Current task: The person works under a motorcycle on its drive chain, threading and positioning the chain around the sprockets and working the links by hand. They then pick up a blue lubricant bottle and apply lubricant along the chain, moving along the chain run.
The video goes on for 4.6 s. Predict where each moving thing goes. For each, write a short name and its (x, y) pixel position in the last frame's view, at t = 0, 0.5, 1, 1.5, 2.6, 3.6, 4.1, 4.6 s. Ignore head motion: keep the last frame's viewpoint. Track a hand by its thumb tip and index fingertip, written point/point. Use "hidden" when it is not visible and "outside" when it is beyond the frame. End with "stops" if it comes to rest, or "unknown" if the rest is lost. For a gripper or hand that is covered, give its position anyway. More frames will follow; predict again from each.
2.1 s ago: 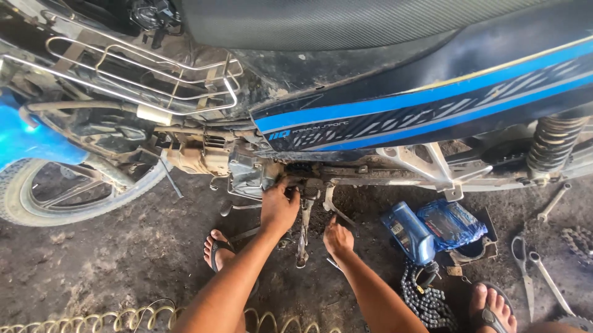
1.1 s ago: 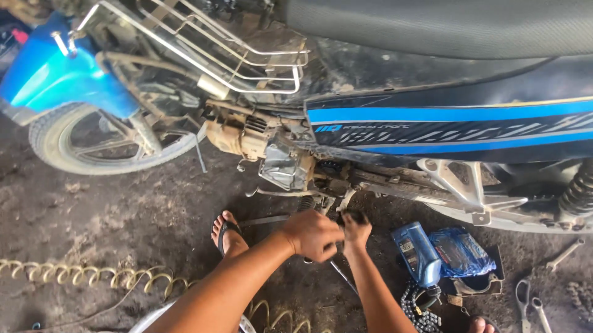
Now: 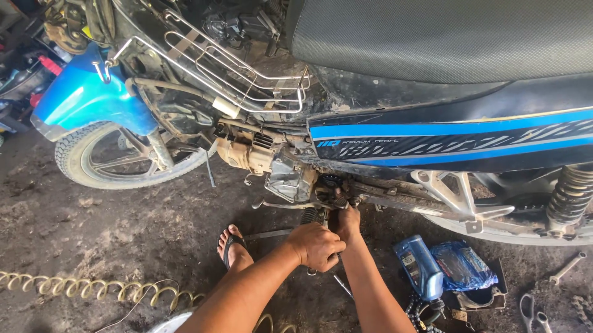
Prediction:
left hand: (333, 256)/(332, 251) (334, 255)/(333, 249) (332, 254)/(330, 250) (333, 250)/(330, 247) (334, 243)/(335, 240) (331, 237)/(339, 230) (328, 242)/(332, 241) (324, 199)/(314, 186)
right hand: (341, 190)/(336, 194) (342, 190)/(337, 189) (339, 189)/(335, 191) (339, 190)/(338, 187) (337, 191)/(334, 191) (342, 220)/(329, 217) (349, 219)/(337, 221) (341, 212)/(336, 208)

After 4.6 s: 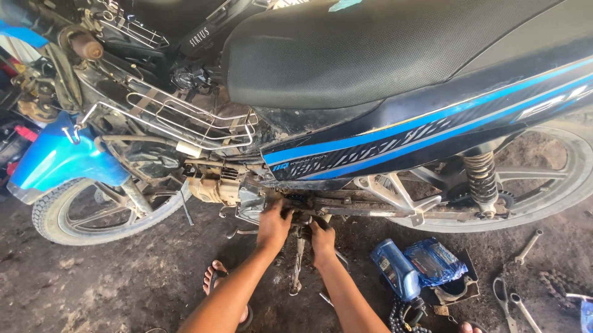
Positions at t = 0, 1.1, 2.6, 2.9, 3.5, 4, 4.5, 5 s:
dark metal drive chain: (402, 319) (402, 319) (402, 319) (402, 319) (402, 319) (416, 331) (370, 292) (336, 239)
left hand: (292, 211)/(283, 201) (290, 206)/(292, 199) (291, 213)/(291, 196) (293, 213)/(293, 195) (314, 197)/(317, 182) (366, 223)/(372, 212) (350, 259)/(352, 246) (339, 233)/(341, 235)
right hand: (312, 222)/(308, 219) (303, 207)/(300, 209) (299, 205)/(293, 207) (298, 205)/(292, 205) (319, 241)/(320, 235) (390, 317)/(401, 309) (364, 316)/(373, 289) (355, 259)/(352, 235)

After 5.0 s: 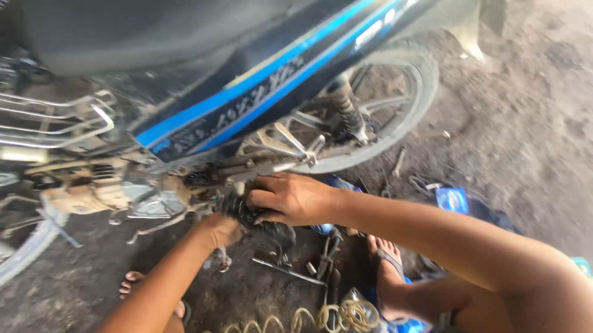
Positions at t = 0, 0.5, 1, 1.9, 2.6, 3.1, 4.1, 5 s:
dark metal drive chain: (243, 211) (214, 236) (181, 214) (202, 224) (189, 207) (193, 232) (225, 254) (235, 253)
combination pliers with dark handles: (329, 253) (329, 253) (329, 253) (329, 253) (335, 262) (338, 245) (290, 221) (291, 223)
left hand: (254, 204)/(257, 205) (243, 201)/(266, 214) (228, 189)/(266, 197) (238, 192)/(245, 194) (214, 182)/(216, 199) (227, 184)/(237, 195) (241, 193)/(247, 208) (251, 196)/(260, 201)
right hand: (264, 223)/(254, 201) (237, 201)/(222, 174) (213, 175)/(207, 152) (203, 177)/(215, 162) (342, 268)/(338, 260) (346, 265)/(346, 262) (302, 224)/(303, 221) (295, 217)/(296, 223)

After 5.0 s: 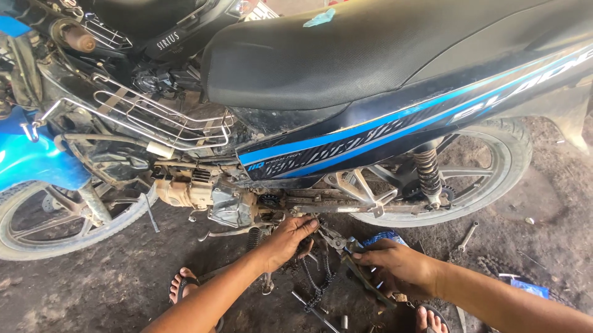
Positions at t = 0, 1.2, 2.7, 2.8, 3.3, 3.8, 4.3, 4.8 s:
dark metal drive chain: (311, 264) (313, 263) (315, 259) (316, 262) (318, 269) (321, 265) (323, 270) (328, 271)
combination pliers with dark handles: (352, 256) (346, 251) (369, 311) stops
left hand: (318, 223)/(322, 230) (317, 227)/(319, 238) (312, 225)/(311, 223) (323, 232)/(310, 226) (307, 249)/(298, 238) (322, 237)/(328, 247) (322, 241)/(325, 248) (325, 257)/(321, 238)
right hand: (357, 252)/(352, 260) (349, 263)/(363, 273) (328, 251)/(328, 246) (328, 253)/(330, 245) (334, 255)/(329, 262) (329, 239)/(327, 248) (328, 242)/(330, 249) (334, 238)/(338, 246)

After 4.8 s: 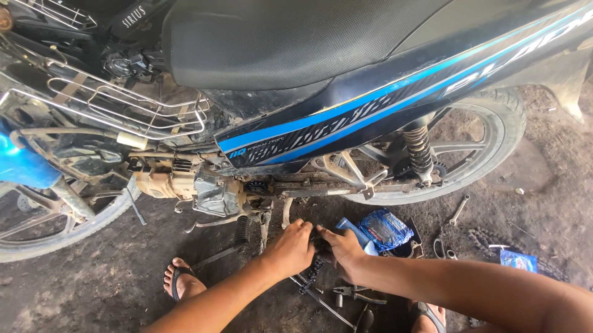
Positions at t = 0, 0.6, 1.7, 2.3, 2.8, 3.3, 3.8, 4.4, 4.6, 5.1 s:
dark metal drive chain: (314, 259) (320, 256) (314, 249) (313, 248) (311, 249) (311, 248) (317, 249) (307, 250) (296, 243) (283, 228)
left hand: (310, 245)/(306, 225) (314, 231)/(310, 219) (309, 225)/(308, 218) (307, 221)/(309, 215) (308, 223)/(309, 215) (307, 222)/(310, 216) (310, 237)/(305, 212) (296, 219)/(285, 229) (290, 202)/(287, 214) (277, 185)/(283, 196)
right hand: (319, 225)/(324, 232) (321, 217)/(315, 226) (312, 230)/(311, 226) (309, 227)/(309, 224) (312, 231)/(311, 224) (312, 227)/(310, 224) (318, 217)/(311, 218) (322, 239)/(322, 238) (344, 260)/(345, 262) (333, 264)/(336, 264)

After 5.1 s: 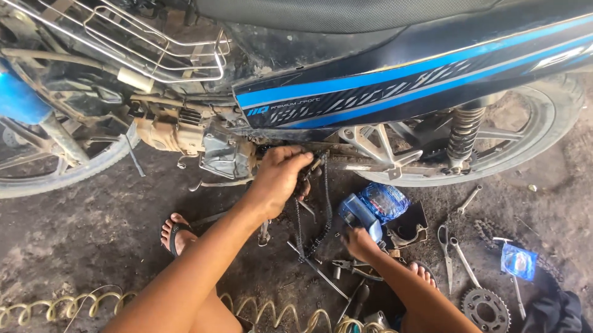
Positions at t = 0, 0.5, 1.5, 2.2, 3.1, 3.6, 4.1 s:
dark metal drive chain: (313, 203) (303, 204) (291, 212) (293, 208) (298, 211) (302, 213) (301, 219)
combination pliers with dark handles: (355, 267) (346, 243) (308, 196) (313, 197) (310, 199) (341, 192) (329, 199)
left hand: (310, 154)/(315, 167) (298, 156)/(303, 166) (295, 163)/(297, 172) (291, 159)/(293, 166) (294, 159)/(297, 170) (308, 169)/(309, 175) (292, 167)/(290, 176)
right hand: (341, 236)/(344, 235) (344, 257)/(347, 231) (309, 205)/(313, 189) (306, 207)/(313, 192) (308, 208)/(306, 200) (326, 186)/(315, 191) (318, 217)/(325, 208)

